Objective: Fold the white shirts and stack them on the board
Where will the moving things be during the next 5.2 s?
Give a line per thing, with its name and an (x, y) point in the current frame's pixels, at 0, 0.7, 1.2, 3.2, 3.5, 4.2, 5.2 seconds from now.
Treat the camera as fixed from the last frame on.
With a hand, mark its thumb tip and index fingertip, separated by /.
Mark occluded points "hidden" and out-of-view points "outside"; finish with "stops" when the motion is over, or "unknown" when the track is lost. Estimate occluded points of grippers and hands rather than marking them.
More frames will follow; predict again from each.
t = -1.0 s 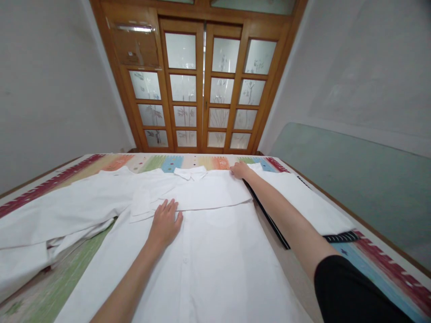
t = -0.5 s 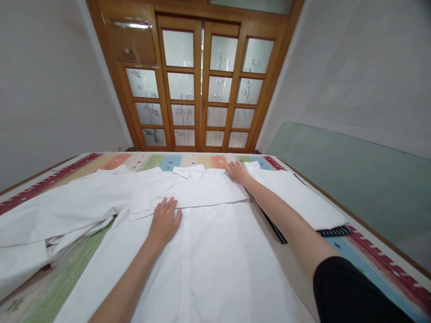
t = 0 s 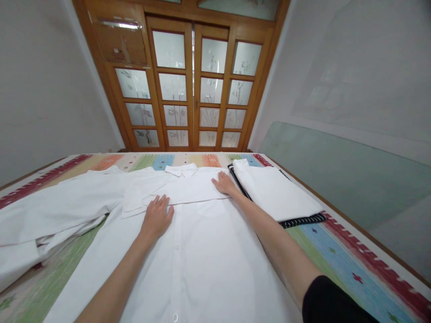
left hand: (170, 207)/(169, 199) (174, 209)/(177, 202) stops
right hand: (212, 180)/(219, 174) (209, 213)/(210, 214) (215, 208)/(216, 208) unknown

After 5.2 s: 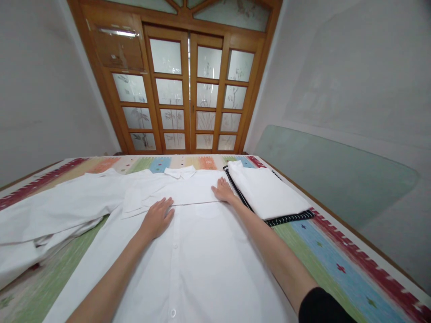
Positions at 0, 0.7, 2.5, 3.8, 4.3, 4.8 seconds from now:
left hand: (173, 211)/(174, 203) (173, 211)/(174, 202) (53, 180)/(27, 185) (173, 214)/(180, 202) (158, 207)/(160, 202) (154, 207)/(156, 197)
right hand: (213, 186)/(219, 180) (213, 181)/(220, 175) (210, 189)/(214, 181) (175, 174)/(174, 169) (228, 190)/(227, 185) (217, 205)/(218, 192)

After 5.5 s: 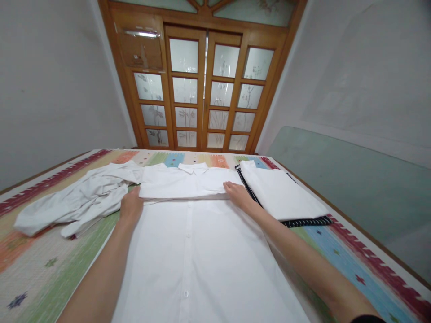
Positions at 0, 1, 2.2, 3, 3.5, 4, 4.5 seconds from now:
left hand: (135, 199)/(140, 190) (136, 195)/(142, 193) (164, 182)/(163, 181) (159, 187)/(159, 183) (160, 187)/(159, 182) (160, 187)/(158, 182) (162, 182)/(159, 177)
right hand: (231, 191)/(225, 188) (220, 194)/(224, 186) (220, 194)/(223, 186) (229, 183)/(226, 185) (227, 178)/(231, 183) stops

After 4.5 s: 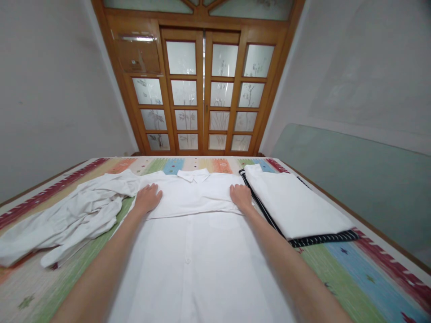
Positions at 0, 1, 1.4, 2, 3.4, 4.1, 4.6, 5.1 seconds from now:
white collared button-up shirt: (190, 240) (190, 235) (190, 236) (191, 241) (197, 250) (196, 266) (196, 271) (196, 272)
left hand: (160, 192)/(157, 187) (152, 179)/(147, 181) (160, 184)/(161, 182) (169, 201)/(164, 191) (171, 210)/(167, 199) outside/(203, 268) outside/(183, 290) outside/(107, 296)
right hand: (232, 186)/(236, 191) (230, 185)/(235, 190) (232, 185)/(236, 190) (235, 185)/(238, 189) (226, 203)/(224, 194) (245, 273)/(232, 247) outside/(255, 295) outside

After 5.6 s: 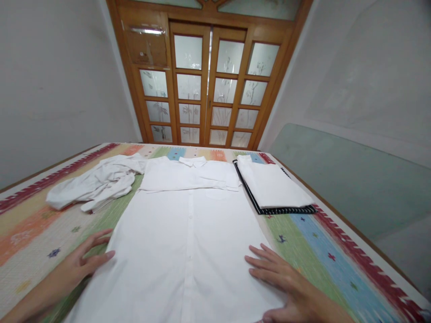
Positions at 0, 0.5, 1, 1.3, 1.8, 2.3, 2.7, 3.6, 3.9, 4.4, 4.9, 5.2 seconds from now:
white collared button-up shirt: (191, 220) (191, 219) (195, 206) (193, 193) (188, 190) (190, 190) stops
right hand: outside/(248, 272) (291, 305)/(262, 269) (277, 252)/(268, 247) (269, 206)/(268, 209) (240, 172)/(238, 171) (222, 176)/(223, 176) (206, 179)/(207, 177) (206, 183)/(195, 171) (208, 185)/(191, 168) (211, 188)/(187, 168) (215, 185)/(204, 184) (224, 179)/(222, 178)

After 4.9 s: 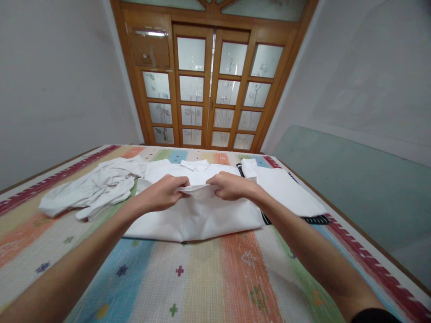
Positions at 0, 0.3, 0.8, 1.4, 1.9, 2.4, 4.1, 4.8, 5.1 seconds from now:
white collared button-up shirt: (195, 202) (195, 199) (195, 193) (192, 194) (192, 194) (193, 192) (190, 220) stops
left hand: (184, 194)/(186, 197) (185, 188)/(182, 191) (191, 172)/(187, 175) (191, 180)/(190, 181) (191, 181)/(190, 182) (188, 184)/(189, 175) (118, 237)/(118, 217) (144, 202)/(143, 196) (150, 196)/(149, 195)
right hand: (220, 193)/(208, 192) (230, 186)/(227, 185) (232, 173)/(229, 171) (214, 183)/(214, 178) (213, 185)/(214, 178) (213, 193)/(212, 184) (268, 254)/(265, 260) (240, 199)/(238, 192) (235, 198)/(235, 195)

